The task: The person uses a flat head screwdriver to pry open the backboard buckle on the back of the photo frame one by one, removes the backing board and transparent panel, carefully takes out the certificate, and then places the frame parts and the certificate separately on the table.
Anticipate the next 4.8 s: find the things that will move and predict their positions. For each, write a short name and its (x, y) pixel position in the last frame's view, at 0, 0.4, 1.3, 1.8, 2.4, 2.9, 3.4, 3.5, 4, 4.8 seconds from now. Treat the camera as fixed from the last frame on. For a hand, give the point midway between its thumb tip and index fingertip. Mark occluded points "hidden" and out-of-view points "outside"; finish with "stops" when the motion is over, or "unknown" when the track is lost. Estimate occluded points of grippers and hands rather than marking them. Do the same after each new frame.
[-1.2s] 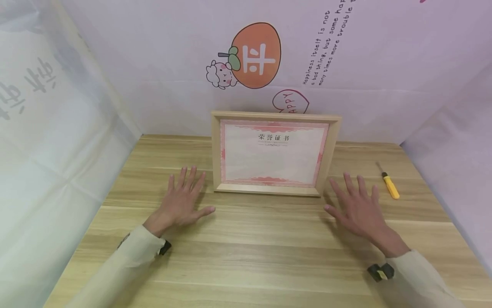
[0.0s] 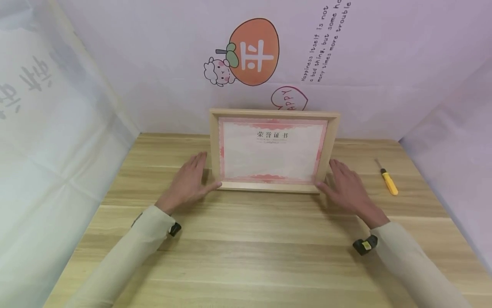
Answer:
wooden photo frame: (271, 151) (271, 151) (271, 152) (273, 151) (276, 153) (276, 158) (277, 166) (277, 169) (274, 187) (265, 195)
left hand: (218, 168) (219, 160) (223, 155) (223, 155) (224, 156) (224, 164) (218, 163) (217, 163) (219, 175) (217, 180)
right hand: (329, 170) (330, 163) (327, 161) (330, 161) (331, 162) (331, 169) (336, 170) (335, 171) (332, 181) (327, 190)

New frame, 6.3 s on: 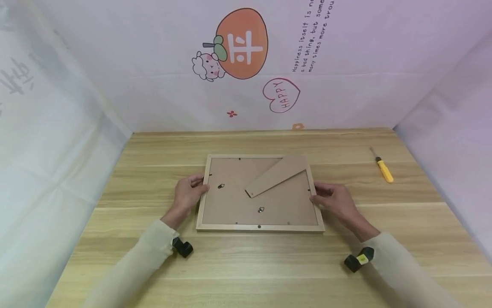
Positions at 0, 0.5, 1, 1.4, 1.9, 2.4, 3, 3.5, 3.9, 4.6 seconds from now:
yellow-handled screwdriver: (382, 166) (382, 166) (382, 166) (381, 165) (378, 164) (363, 162) (307, 155) (275, 168) (258, 170) (235, 173)
right hand: (316, 191) (340, 173) (387, 158) (387, 167) (386, 167) (374, 164) (322, 158) (290, 169) (273, 170) (249, 172)

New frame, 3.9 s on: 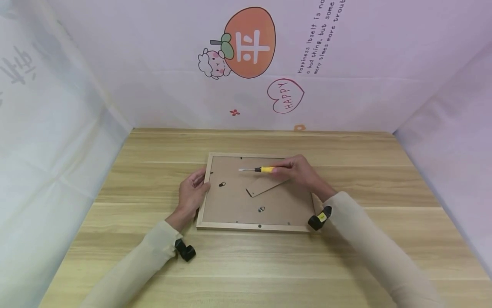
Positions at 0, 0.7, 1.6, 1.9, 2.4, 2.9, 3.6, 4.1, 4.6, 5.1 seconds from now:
yellow-handled screwdriver: (263, 169) (239, 172) (235, 170) (234, 170) (232, 168) (228, 161) (211, 158) (206, 158) (224, 161) (245, 163)
right hand: (275, 170) (251, 171) (247, 171) (245, 170) (243, 166) (233, 158) (208, 158) (204, 158) (229, 157) (255, 159)

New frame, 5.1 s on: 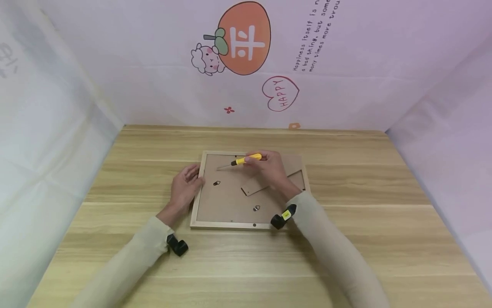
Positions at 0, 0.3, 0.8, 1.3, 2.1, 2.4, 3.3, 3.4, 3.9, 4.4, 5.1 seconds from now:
yellow-handled screwdriver: (239, 162) (247, 162) (252, 163) (253, 165) stops
left hand: (204, 170) (207, 161) (211, 150) (217, 149) (215, 154) (211, 160) (203, 175) (203, 176) (215, 170) (219, 170) (217, 181)
right hand: (249, 158) (259, 158) (266, 159) (267, 162) (269, 161) stops

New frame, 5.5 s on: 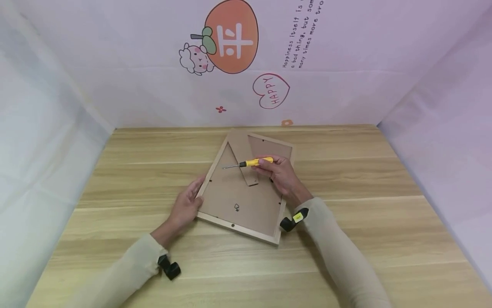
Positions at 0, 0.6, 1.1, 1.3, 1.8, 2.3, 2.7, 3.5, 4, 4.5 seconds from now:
yellow-handled screwdriver: (248, 163) (248, 164) (244, 169) (242, 174) (237, 178) (236, 178) (234, 179) (221, 177) (209, 175) (224, 173)
left hand: (209, 186) (211, 193) (211, 194) (211, 193) (207, 171) (211, 163) stops
right hand: (263, 159) (262, 160) (257, 165) (254, 169) (248, 173) (246, 174) (245, 175) (225, 173) (207, 176) (228, 167)

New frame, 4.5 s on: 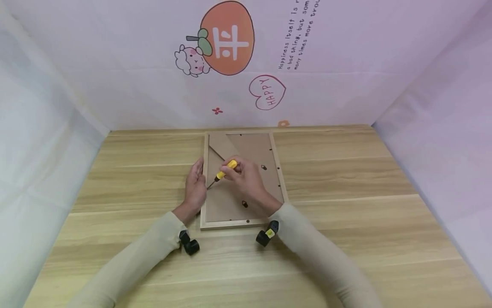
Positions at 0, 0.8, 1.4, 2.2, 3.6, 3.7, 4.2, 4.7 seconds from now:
wooden photo frame: (244, 178) (244, 178) (244, 178) (246, 180) (249, 182) (250, 181) (249, 182) (252, 184)
yellow-handled screwdriver: (221, 175) (243, 176) (245, 175) stops
left hand: (207, 165) (210, 157) (211, 148) (208, 155) (209, 142) (209, 143) (209, 145) (206, 153)
right hand: (225, 169) (251, 169) (255, 166) stops

